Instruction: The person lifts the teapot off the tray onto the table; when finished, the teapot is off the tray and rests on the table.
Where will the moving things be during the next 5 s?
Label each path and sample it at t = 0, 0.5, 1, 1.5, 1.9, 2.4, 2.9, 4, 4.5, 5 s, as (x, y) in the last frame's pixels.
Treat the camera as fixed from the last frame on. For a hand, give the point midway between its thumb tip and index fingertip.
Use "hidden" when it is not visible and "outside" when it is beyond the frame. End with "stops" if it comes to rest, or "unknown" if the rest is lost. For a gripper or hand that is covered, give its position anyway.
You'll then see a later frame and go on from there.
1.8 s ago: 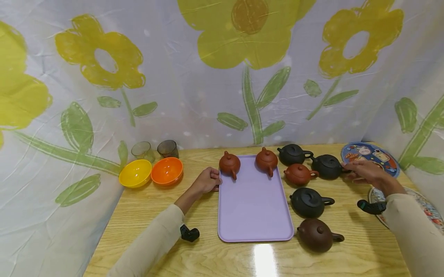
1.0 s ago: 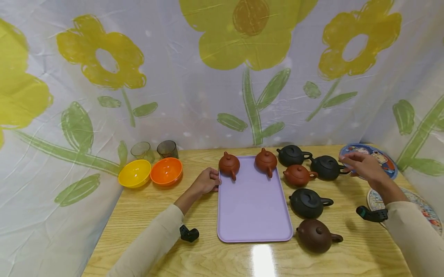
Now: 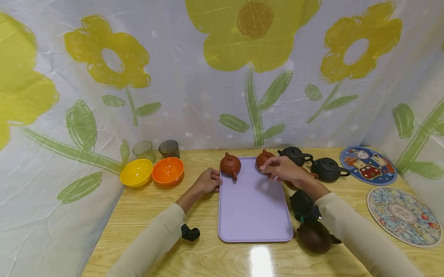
red clay teapot: (230, 165) (230, 165) (230, 165) (231, 165) (232, 166) (236, 167) (257, 172) (318, 182) (330, 184) (332, 187)
right hand: (256, 170) (237, 171) (229, 173) (228, 173) (231, 172) (240, 173) (264, 177) (329, 186) (341, 187) (342, 190)

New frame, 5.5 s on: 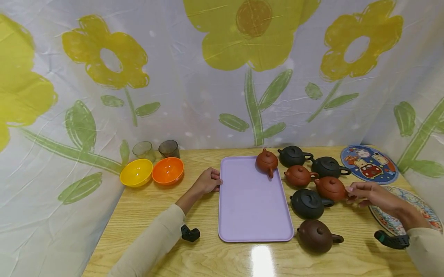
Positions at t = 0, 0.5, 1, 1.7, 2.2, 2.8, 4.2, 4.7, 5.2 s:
right hand: (341, 192) (340, 192) (341, 195) (344, 185) (312, 168) (274, 162) (263, 171) (261, 171) (259, 168)

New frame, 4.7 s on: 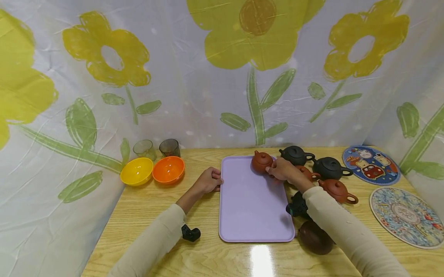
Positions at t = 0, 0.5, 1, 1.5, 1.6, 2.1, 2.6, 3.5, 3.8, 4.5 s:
red clay teapot: (262, 162) (262, 162) (263, 166) (266, 165) (266, 166) (278, 174) (297, 184) (341, 209) (347, 213) (347, 225)
right hand: (262, 171) (261, 168) (264, 167) (269, 169) (271, 169) (285, 177) (306, 189) (352, 211) (357, 216) (357, 225)

